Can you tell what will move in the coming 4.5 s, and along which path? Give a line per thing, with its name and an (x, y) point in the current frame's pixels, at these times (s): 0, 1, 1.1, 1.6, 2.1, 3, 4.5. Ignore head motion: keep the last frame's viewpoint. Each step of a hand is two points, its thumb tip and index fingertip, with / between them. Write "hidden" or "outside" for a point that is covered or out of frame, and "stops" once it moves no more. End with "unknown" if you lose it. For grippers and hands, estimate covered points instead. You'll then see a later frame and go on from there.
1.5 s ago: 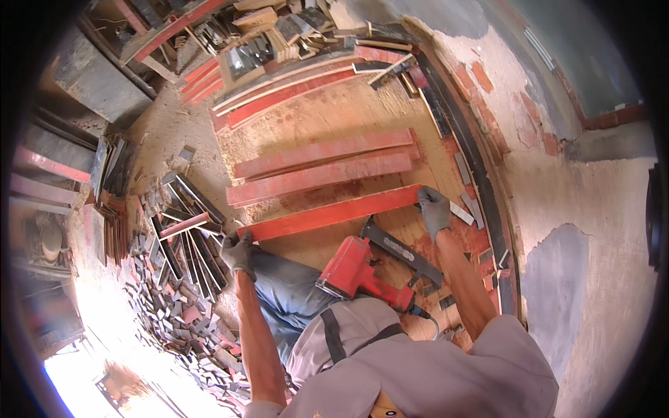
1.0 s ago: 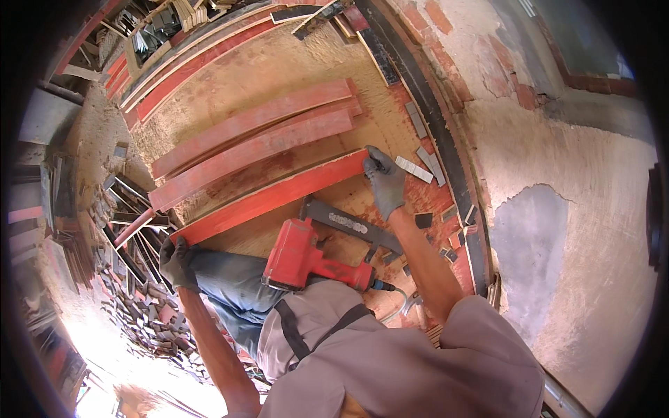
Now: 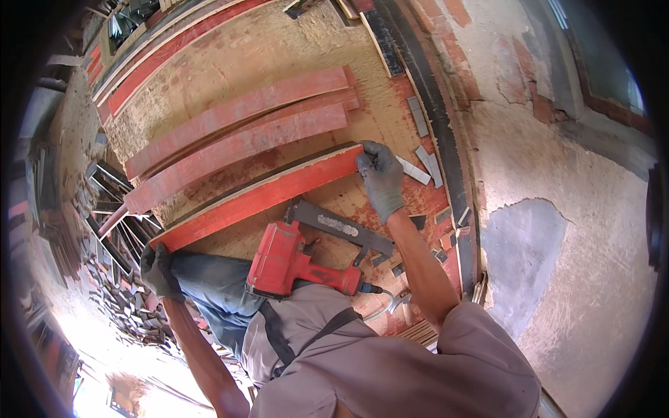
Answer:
red pneumatic nail gun: (292, 261) (292, 261) (292, 261) (292, 261) (313, 265) (416, 192) (374, 208)
red plywood strip: (256, 199) (251, 201) (251, 201) (256, 196) (255, 195) (253, 200) (242, 200)
left hand: (157, 244)/(155, 240) (288, 201)/(275, 173) (288, 202)/(276, 173) (280, 180)/(279, 170) (278, 179)/(278, 173) (278, 177)/(279, 174) (203, 197)/(186, 202)
right hand: (360, 156)/(362, 146) (359, 150)/(363, 147) (360, 150)/(363, 147) (361, 172)/(368, 158) (325, 287)/(330, 243) (412, 219)/(413, 230) (370, 231)/(378, 250)

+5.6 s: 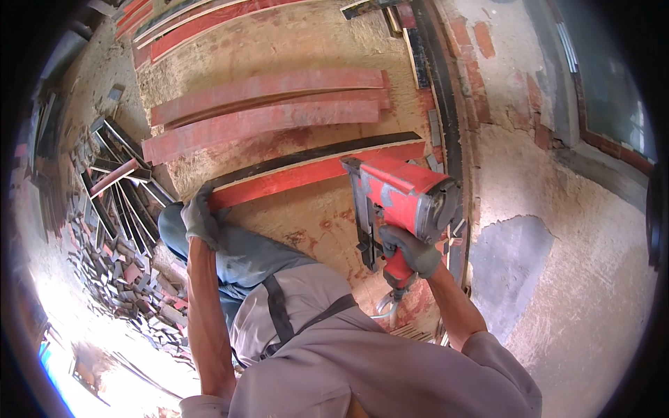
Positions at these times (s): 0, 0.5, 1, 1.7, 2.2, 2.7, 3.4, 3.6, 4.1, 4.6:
red pneumatic nail gun: (397, 204) (378, 207) (374, 212) (350, 220) (339, 221) (336, 218) (307, 250) stops
red plywood strip: (311, 172) (327, 165) (342, 159) (356, 148) (361, 147) (367, 143) (152, 121) (80, 164) (111, 183) (111, 183)
black-faced plywood strip: (308, 156) (317, 151) (327, 151) (334, 145) (329, 150) (338, 145) (128, 136) hidden hidden hidden
red plywood strip: (257, 121) (257, 121) (257, 121) (257, 121) (257, 121) (257, 121) (257, 121) (257, 121) (246, 131) (276, 156)
red plywood strip: hidden hidden hidden hidden hidden hidden hidden hidden (246, 114) (275, 139)
left hand: (207, 186)/(208, 184) (216, 186)/(220, 187) (237, 188)/(241, 190) (257, 197)/(258, 187) (248, 193)/(256, 188) (259, 193)/(259, 186) (117, 273)/(122, 258) (125, 249)/(124, 239) (160, 157)/(152, 147) (183, 190)/(165, 171)
right hand: (386, 228)/(387, 238) (367, 232)/(368, 238) (364, 242)/(365, 245) (347, 254)/(345, 238) (339, 260)/(332, 244) (335, 259)/(330, 241) (326, 256)/(327, 228) (350, 155)/(356, 125) (351, 125)/(344, 105) (372, 146)/(395, 123)

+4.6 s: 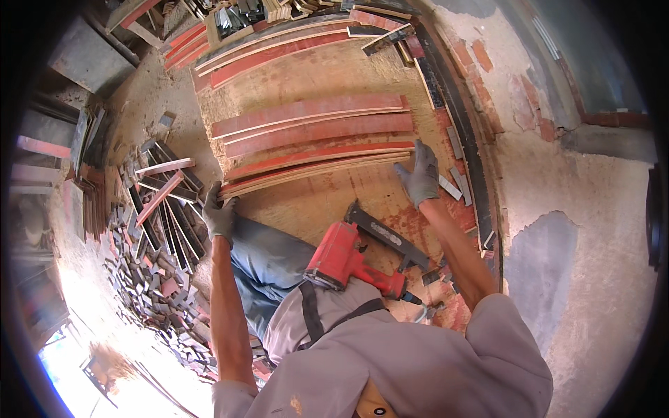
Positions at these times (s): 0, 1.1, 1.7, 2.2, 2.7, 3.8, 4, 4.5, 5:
red plywood strip: (317, 170) (325, 188) (320, 169) (318, 179) (316, 187) (318, 186) (320, 184) (324, 182) (327, 180)
red plywood strip: (316, 158) (321, 167) hidden hidden (315, 177) (315, 177) (317, 177) (320, 176) (323, 174)
left hand: (233, 200)/(218, 182) (227, 188)/(217, 189) (216, 190)/(216, 187) (221, 194)/(217, 192) (216, 197)/(211, 196) (331, 185)/(331, 168) (332, 178)/(332, 171) stops
right hand: (399, 162)/(416, 140) (413, 169)/(412, 166) (415, 160)/(416, 153) (412, 161)/(413, 153) (409, 167)/(411, 163) (409, 172)/(411, 168) (408, 174)/(410, 169) stops

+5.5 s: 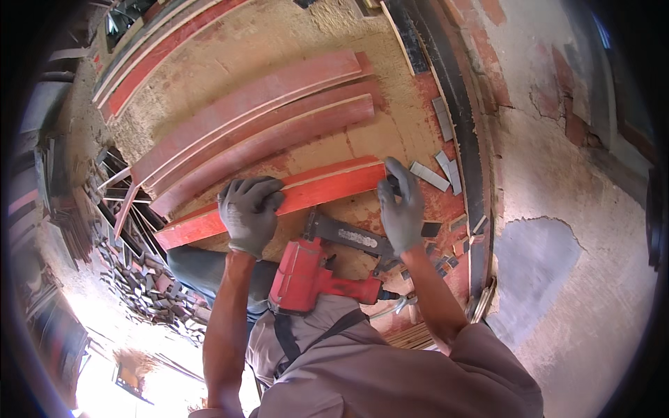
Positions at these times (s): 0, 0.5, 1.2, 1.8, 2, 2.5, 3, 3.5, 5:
red pneumatic nail gun: (309, 276) (326, 272) (439, 218) (414, 217) (421, 217) (384, 218) (379, 223) (403, 233) (363, 236)
red plywood strip: (268, 203) (267, 202) (263, 205) (258, 206) (256, 204) (256, 207) (268, 192) (302, 194) (306, 191)
red plywood strip: (263, 188) (263, 187) (260, 192) (254, 192) (252, 191) (252, 193) (264, 179) (297, 176) (299, 173)
left hand: (277, 195)/(278, 186) (279, 192)/(279, 184) (278, 191)/(279, 184) (280, 191)/(280, 184) (279, 190)/(279, 182) (281, 189)/(280, 182) (170, 216)/(165, 231) (193, 220)/(199, 217) (212, 219)/(216, 214)
right hand: (381, 188)/(391, 167) (338, 294)/(347, 249) (425, 244)/(426, 260) (408, 246)/(410, 263) (406, 246)/(409, 265) (378, 249)/(381, 262) (373, 252)/(379, 268) (387, 260)/(392, 275) (352, 266)/(353, 268)

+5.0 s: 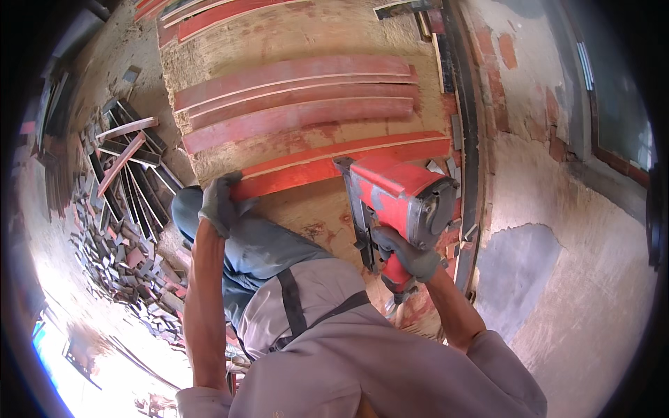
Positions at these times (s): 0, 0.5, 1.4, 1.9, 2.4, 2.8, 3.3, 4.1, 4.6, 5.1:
red pneumatic nail gun: (395, 204) (393, 204) (377, 210) (376, 213) (358, 212) (344, 214) (355, 236) (329, 239) stops
red plywood strip: (337, 167) (341, 166) (369, 158) (373, 153) (377, 150) (375, 145) (351, 150) (114, 140) (120, 148) (120, 148)
red plywood strip: (334, 150) (339, 149) (365, 144) (368, 138) (373, 137) (370, 132) (346, 134) (114, 136) (122, 141) (122, 141)
red plywood strip: (295, 100) (295, 100) (295, 100) (295, 100) (295, 100) (295, 100) (295, 100) (295, 100) (300, 102) (299, 116)
left hand: (239, 173)/(240, 172) (237, 174)/(241, 172) (263, 177)/(275, 173) (265, 176)/(274, 172) (268, 179)/(278, 172) (270, 180)/(276, 172) (241, 180)/(250, 178) (181, 171)/(154, 155) (212, 129)/(180, 104) (209, 131)/(178, 102)
right hand: (380, 231)/(378, 236) (377, 229)/(376, 235) (369, 249)/(364, 222) (365, 243)/(364, 240) (354, 249)/(354, 244) (347, 254)/(341, 234) (350, 263)/(363, 226) (384, 109)/(419, 70) (384, 142)/(413, 104) (389, 142)/(414, 107)

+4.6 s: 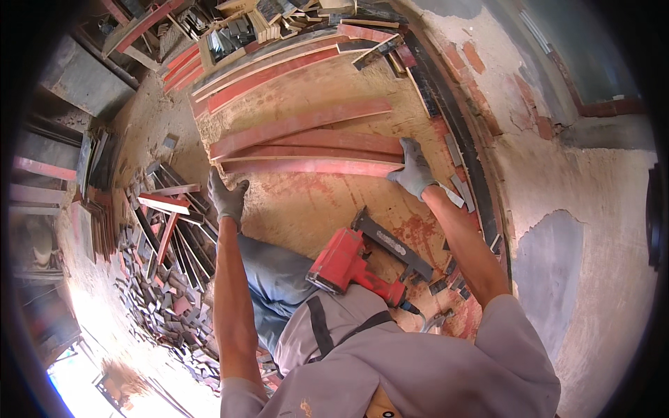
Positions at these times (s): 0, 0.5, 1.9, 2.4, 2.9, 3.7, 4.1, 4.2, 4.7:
red plywood strip: (310, 166) (312, 177) (326, 192) (336, 200) (325, 187) (322, 208) stops
red plywood strip: (310, 154) (311, 164) (326, 183) stops
left hand: (244, 184)/(215, 165) (242, 185)/(213, 162) (232, 190)/(224, 191) (224, 195)/(221, 193) (217, 199)/(217, 196) (224, 220)/(217, 216) (313, 222)/(304, 189) (319, 220)/(314, 193) (324, 219)/(323, 192)
right hand: (389, 175)/(406, 135) (393, 174)/(407, 137) (410, 165)/(408, 157) (434, 178)/(432, 172) (419, 170)/(419, 166) (411, 188)/(412, 183) stops

